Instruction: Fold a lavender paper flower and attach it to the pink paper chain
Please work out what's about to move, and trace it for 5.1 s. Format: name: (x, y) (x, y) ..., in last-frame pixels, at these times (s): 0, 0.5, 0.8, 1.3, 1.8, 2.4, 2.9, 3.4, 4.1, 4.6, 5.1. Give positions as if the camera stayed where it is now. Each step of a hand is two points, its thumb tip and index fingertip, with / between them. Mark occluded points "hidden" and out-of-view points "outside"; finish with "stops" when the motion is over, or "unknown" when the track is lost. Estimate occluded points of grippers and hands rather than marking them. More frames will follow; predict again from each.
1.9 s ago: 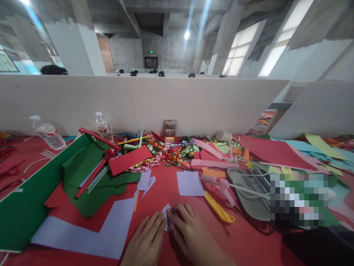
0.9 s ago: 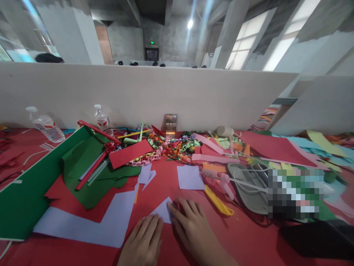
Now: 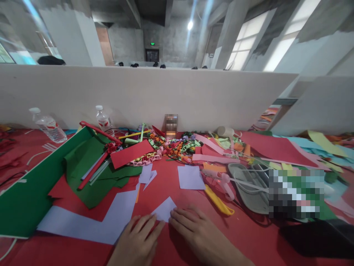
small creased lavender paper: (165, 211) (164, 211) (167, 212) (167, 213) (166, 214) (165, 178) (163, 186) (162, 187) (167, 188) (167, 190) (163, 184)
left hand: (156, 234)/(164, 223) (143, 232)/(154, 219) (140, 230)/(152, 218) (138, 230)/(151, 219) (139, 230)/(150, 219) (162, 176)/(162, 175) (159, 178)/(157, 170) (156, 174)/(157, 167) (166, 190)/(168, 178) (164, 186)/(165, 183) (160, 179)/(160, 176)
right hand: (181, 231)/(166, 221) (177, 232)/(167, 225) (193, 234)/(179, 228) (184, 223)/(176, 204) (183, 218)/(179, 201) (175, 171)/(174, 166) (172, 177)/(171, 169) (170, 180)/(168, 187) (170, 186)/(164, 181) (168, 184)/(168, 185) (170, 179)/(169, 178)

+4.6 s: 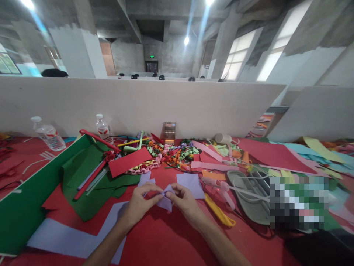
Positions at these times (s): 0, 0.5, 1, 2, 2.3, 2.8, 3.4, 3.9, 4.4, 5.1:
small creased lavender paper: (165, 199) (162, 193) (163, 192) (159, 188) (167, 192) (167, 194) (164, 193) (166, 193) stops
left hand: (163, 195)/(164, 192) (158, 188)/(158, 185) (159, 190)/(156, 176) (156, 185)/(147, 166) (161, 193)/(162, 181) (164, 200)/(164, 179) (164, 200)/(164, 178) (163, 198)/(166, 185) (162, 198)/(165, 186) (161, 194)/(166, 189)
right hand: (167, 194)/(167, 194) (169, 188)/(168, 187) (171, 186)/(171, 185) (171, 187)/(173, 177) (172, 187)/(173, 176) (169, 190)/(170, 178) (169, 194)/(169, 178) (170, 191)/(173, 174) (169, 191)/(170, 176) (168, 191)/(171, 176)

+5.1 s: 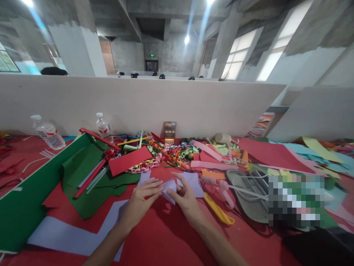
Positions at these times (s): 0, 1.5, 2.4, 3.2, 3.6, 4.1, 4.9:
small creased lavender paper: (169, 191) (168, 198) (163, 196) (158, 194) (157, 197) (156, 183) (160, 186)
left hand: (161, 192)/(166, 187) (163, 194)/(165, 191) (161, 191)/(162, 192) (156, 184)/(157, 187) (158, 187)/(159, 192) (152, 180)/(150, 175) (156, 186)/(153, 186)
right hand: (168, 190)/(171, 175) (166, 190)/(166, 182) (165, 193)/(164, 194) (167, 189)/(166, 192) (167, 188)/(167, 193) (174, 183)/(171, 181) (162, 197)/(163, 186)

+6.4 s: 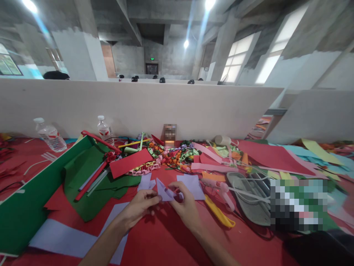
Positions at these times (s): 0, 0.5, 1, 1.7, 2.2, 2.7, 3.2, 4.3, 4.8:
left hand: (163, 197)/(161, 199) (160, 189)/(157, 193) (162, 191)/(159, 199) (160, 187)/(159, 197) (165, 196)/(164, 202) (163, 192)/(163, 195) (159, 186)/(159, 187) (162, 189)/(161, 184) (161, 190)/(160, 186)
right hand: (169, 195)/(168, 188) (170, 196)/(169, 183) (166, 192)/(168, 194) (165, 191)/(166, 195) (165, 186)/(164, 183) (164, 189)/(165, 193) (164, 190)/(165, 196) (167, 189)/(167, 189) (167, 203)/(160, 203)

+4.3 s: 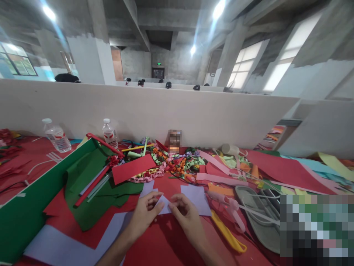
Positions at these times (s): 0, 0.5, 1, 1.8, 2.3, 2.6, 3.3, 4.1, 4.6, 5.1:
left hand: (165, 202)/(164, 195) (164, 203)/(163, 198) (163, 199)/(164, 195) (167, 204)/(168, 204) (166, 204)/(169, 203) (168, 205)/(169, 200) (168, 203)/(167, 201) (168, 204)/(165, 197) (165, 200)/(164, 196) (168, 208)/(164, 214)
right hand: (171, 203)/(171, 202) (171, 220)/(163, 219) (169, 213)/(170, 217) (169, 211)/(170, 214) (168, 209)/(169, 218) (171, 200)/(173, 207) (169, 199)/(170, 207) (168, 199)/(169, 208) (166, 202)/(165, 205) (168, 201)/(166, 196)

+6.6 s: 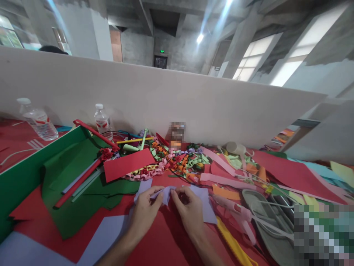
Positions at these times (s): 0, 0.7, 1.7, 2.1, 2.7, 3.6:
small creased lavender paper: (166, 195) (166, 183) (168, 198) (165, 198) (166, 197) (166, 200)
left hand: (164, 193)/(165, 189) (166, 182)/(169, 181) (168, 194)/(172, 195) (167, 192)/(172, 196) (166, 190)/(169, 196) (168, 194)/(168, 202)
right hand: (173, 190)/(173, 196) (175, 183)/(174, 183) (179, 203)/(173, 198) (175, 206)/(165, 200) (178, 194)/(176, 192) (166, 201)/(169, 211)

